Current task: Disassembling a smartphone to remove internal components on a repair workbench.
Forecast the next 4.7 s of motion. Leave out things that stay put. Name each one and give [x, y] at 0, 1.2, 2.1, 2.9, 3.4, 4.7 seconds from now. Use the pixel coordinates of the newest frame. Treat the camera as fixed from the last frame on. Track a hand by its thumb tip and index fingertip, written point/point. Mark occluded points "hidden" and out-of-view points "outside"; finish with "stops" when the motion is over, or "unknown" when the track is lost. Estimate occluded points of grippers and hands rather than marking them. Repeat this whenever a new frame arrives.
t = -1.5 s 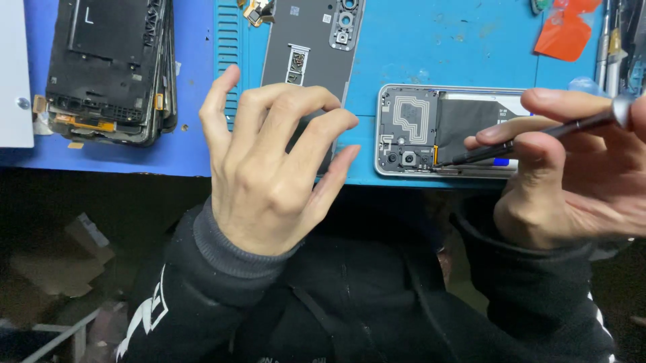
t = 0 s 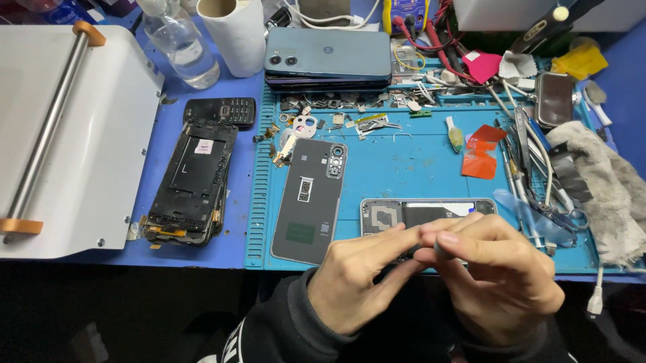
black precision screwdriver: [436, 248] [443, 232] [445, 234] [459, 229] [485, 226] [490, 228]
left hand: [416, 265]/[423, 227] [383, 266]/[387, 254] [386, 268]/[396, 247] [390, 267]/[396, 248] [395, 254]/[405, 246] [302, 185]/[300, 186]
right hand: [428, 249]/[455, 236] [452, 231]/[457, 216] [456, 233]/[468, 217] [468, 233]/[485, 208] [517, 231]/[505, 219] [525, 228]/[512, 215]

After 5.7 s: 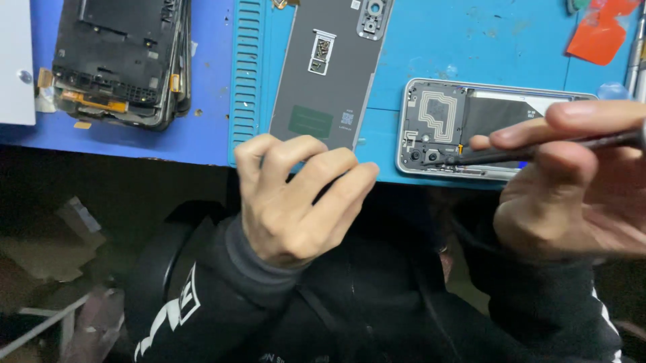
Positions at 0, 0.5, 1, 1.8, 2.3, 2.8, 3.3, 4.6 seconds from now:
black precision screwdriver: [545, 150] [509, 143] [469, 154] [471, 177] [463, 167] [448, 165] [440, 180] [456, 170]
left hand: [361, 174]/[367, 161] [365, 181]/[382, 160] [418, 175]/[432, 134] [426, 177]/[457, 142] [423, 180]/[459, 132] [404, 177]/[422, 128] [391, 174]/[390, 165] [384, 182]/[394, 165]
right hand: [583, 151]/[597, 110] [522, 166]/[575, 124] [442, 161]/[490, 155] [468, 161]/[523, 161] [459, 163]/[510, 145] [458, 161]/[510, 149] [462, 173]/[498, 161] [470, 169]/[504, 121]

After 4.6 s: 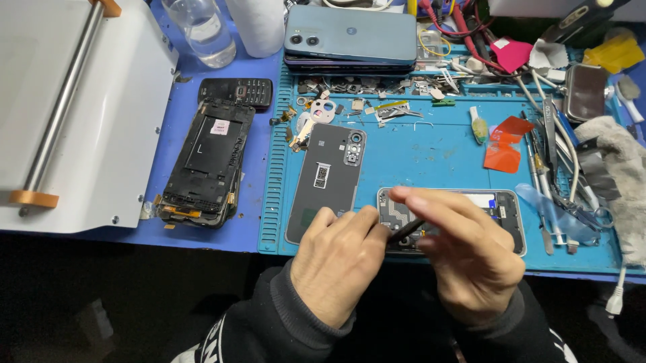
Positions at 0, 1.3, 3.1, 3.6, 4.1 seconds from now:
black precision screwdriver: [406, 231] [522, 225] hidden hidden hidden
left hand: [375, 253]/[379, 241] [329, 198]/[325, 197] [405, 270]/[387, 213] [406, 272]/[378, 207] [410, 271]/[387, 205]
right hand: [416, 232]/[417, 202] [567, 223]/[560, 204] unknown

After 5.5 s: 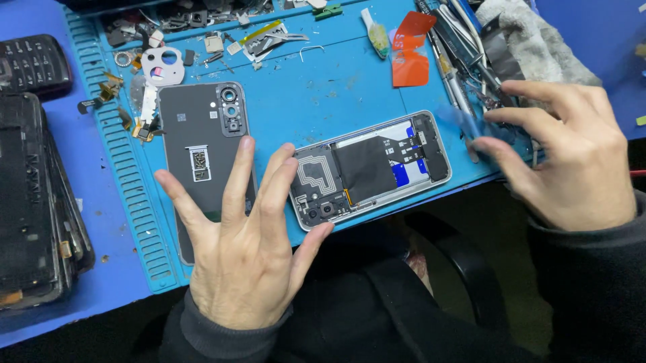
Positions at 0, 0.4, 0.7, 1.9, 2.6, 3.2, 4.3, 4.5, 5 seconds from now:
translucent blue plastic film: [476, 129] [507, 103] [502, 29] [427, 17] [427, 17] [427, 17] hidden hidden hidden
metal pry spudger: hidden hidden hidden [479, 101] [515, 128] [485, 172] [444, 215] [444, 215] [446, 220]
left hand: [330, 230]/[285, 164] [332, 229]/[288, 166] [332, 227]/[293, 166] [337, 242]/[289, 177] [339, 252]/[278, 186] [338, 243]/[275, 174] [335, 233]/[277, 168] [336, 235]/[278, 169] [339, 239]/[280, 173]
right hand: [489, 139]/[497, 112] [528, 123]/[536, 115] [520, 46]/[523, 33] [463, 131]/[487, 129] [504, 132]/[503, 124] [435, 164]/[450, 161] [394, 209]/[391, 192] [396, 210]/[392, 193] [402, 213]/[392, 193]

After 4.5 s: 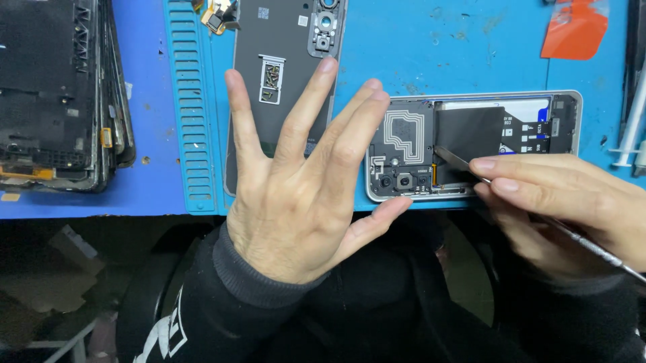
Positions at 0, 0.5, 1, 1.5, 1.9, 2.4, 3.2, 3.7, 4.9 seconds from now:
metal pry spudger: [557, 225] [555, 230] [552, 234] [549, 240] [572, 236] [563, 216] [554, 210] [558, 220] [560, 213]
gray phone back cover: [283, 91] [283, 91] [283, 91] [283, 91] [283, 91] [283, 91] [283, 91] [292, 95] [313, 90]
left hand: [405, 200]/[374, 97] [405, 206]/[374, 103] [405, 208]/[373, 107] [405, 210]/[396, 105] [401, 193]/[433, 111] [321, 311]/[324, 281] [269, 193]/[259, 157] [342, 188]/[240, 64] [329, 192]/[240, 76]
right hand: [483, 194]/[500, 174] [488, 199]/[498, 173] [488, 210]/[490, 177] [473, 197]/[492, 177] [484, 191]/[513, 174] [503, 180]/[533, 186] [504, 178]/[526, 182] [501, 184]/[528, 188] [497, 172]/[523, 171]

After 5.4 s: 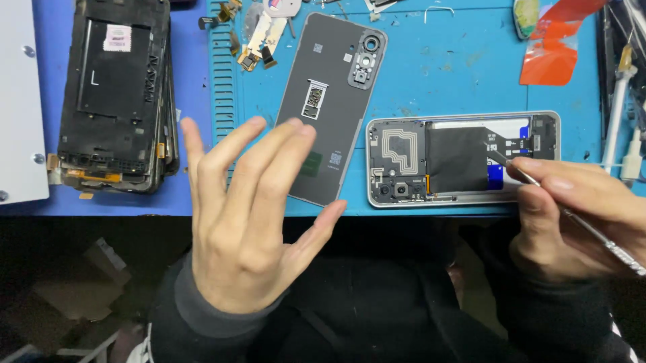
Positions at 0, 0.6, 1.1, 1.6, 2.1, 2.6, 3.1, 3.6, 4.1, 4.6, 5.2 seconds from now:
metal pry spudger: [580, 224] [578, 222] [568, 223] [555, 215] [576, 209] [550, 204] [550, 204] [499, 271] [466, 257] [468, 279] [476, 223]
black motherboard cover with antenna pattern and graphite sheet: [399, 159] [411, 151] [408, 160] [432, 158] [434, 145] [437, 180] [450, 182] [470, 176] [446, 185] [450, 185] [420, 138]
left hand: [331, 204]/[289, 124] [387, 200]/[432, 143] [391, 189]/[421, 161] [400, 177]/[410, 157] [420, 175]/[444, 164] [410, 168]/[437, 162] [408, 143]/[431, 135] [366, 118]/[380, 111] [421, 172]/[446, 158] [427, 180]/[448, 168] [371, 153]/[435, 89]
right hand: [525, 191]/[550, 196] [532, 194]/[555, 196] [518, 187]/[543, 195] [494, 175]/[513, 176] [472, 160]/[481, 157] [506, 172]/[520, 161] [544, 201]/[554, 179] [437, 231]/[448, 218] [415, 224]/[417, 210] [421, 242]/[427, 232] [423, 212]/[427, 217]

